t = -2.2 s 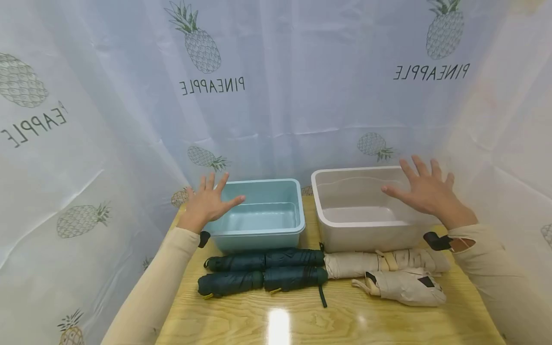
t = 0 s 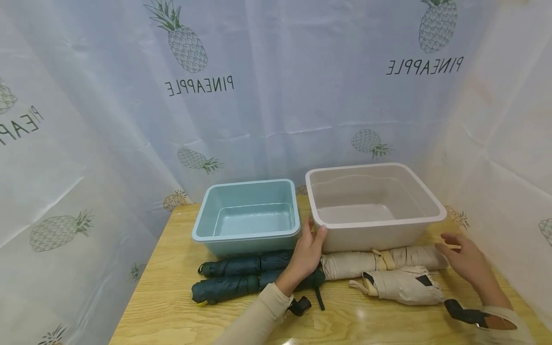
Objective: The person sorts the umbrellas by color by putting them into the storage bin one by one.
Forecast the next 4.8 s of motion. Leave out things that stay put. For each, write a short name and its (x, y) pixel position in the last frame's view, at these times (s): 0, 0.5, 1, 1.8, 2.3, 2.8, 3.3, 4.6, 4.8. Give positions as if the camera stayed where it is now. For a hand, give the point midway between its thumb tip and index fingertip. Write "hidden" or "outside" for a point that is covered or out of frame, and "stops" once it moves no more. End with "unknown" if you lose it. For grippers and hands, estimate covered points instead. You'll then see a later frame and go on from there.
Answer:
beige folded umbrella: (411, 258) (411, 258) (411, 257) (416, 255) (418, 254) (421, 253) (419, 246) (399, 208) (392, 202)
left hand: (317, 221) (313, 210) stops
right hand: (445, 240) (434, 253) (433, 260) (439, 245) (440, 245) (444, 245) (447, 236) (434, 197) (424, 190)

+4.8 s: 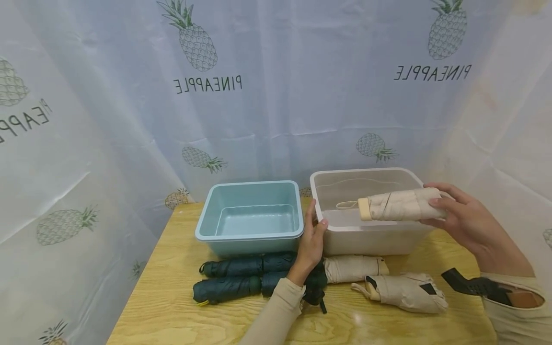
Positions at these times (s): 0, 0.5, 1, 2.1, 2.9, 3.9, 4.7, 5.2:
beige folded umbrella: (402, 205) (384, 191) (367, 184) (354, 187) (345, 199) (347, 207) (349, 216) (349, 216)
right hand: (431, 195) (408, 178) (384, 170) (364, 174) (353, 189) (363, 191) (363, 175) (384, 190)

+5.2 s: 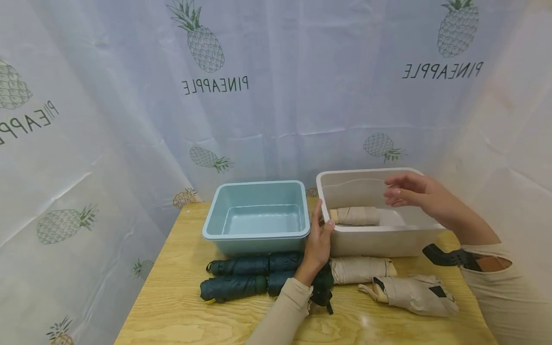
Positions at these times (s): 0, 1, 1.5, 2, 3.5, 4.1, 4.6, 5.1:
right hand: (392, 190) (401, 262) (392, 266) (384, 267) (383, 260) (383, 255) (387, 258) (396, 259)

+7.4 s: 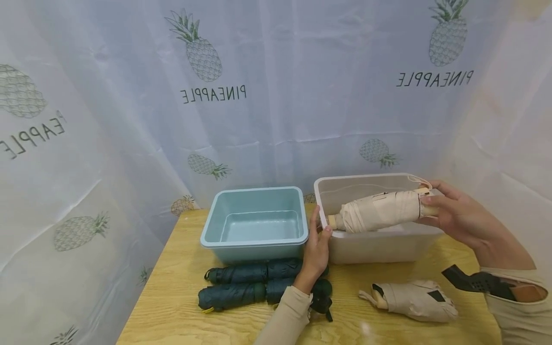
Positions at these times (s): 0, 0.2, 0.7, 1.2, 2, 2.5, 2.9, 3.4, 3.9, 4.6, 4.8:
beige folded umbrella: hidden (379, 205) (367, 193) (362, 188) (351, 197) (346, 201) (346, 206) (349, 208) (353, 210) (357, 215) (357, 215)

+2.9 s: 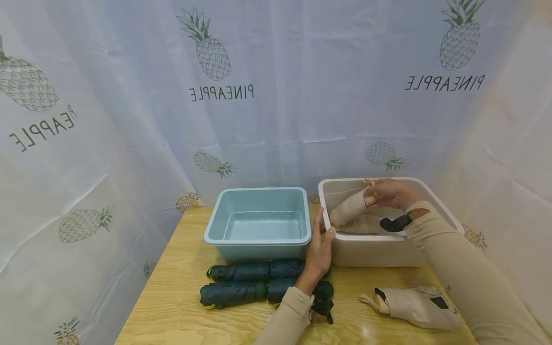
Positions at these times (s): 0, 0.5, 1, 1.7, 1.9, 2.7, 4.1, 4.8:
beige folded umbrella: (352, 208) (355, 210) (358, 213) (362, 217) stops
right hand: (366, 194) (374, 199) (377, 196) (382, 186) (385, 182) (442, 217) (447, 303) (444, 303)

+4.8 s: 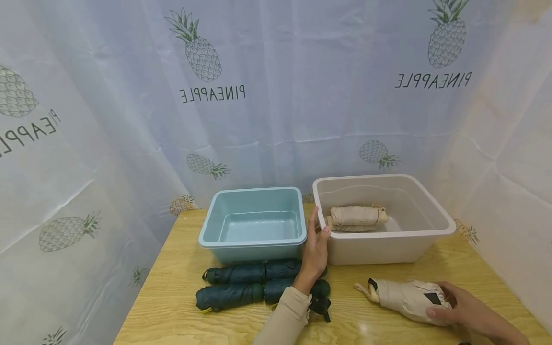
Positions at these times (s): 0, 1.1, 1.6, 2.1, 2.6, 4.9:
beige folded umbrella with black patches: (411, 300) (405, 284) (407, 279) (408, 275) (409, 267) hidden
right hand: (438, 297) (426, 280) (428, 273) (432, 266) (439, 261) unknown

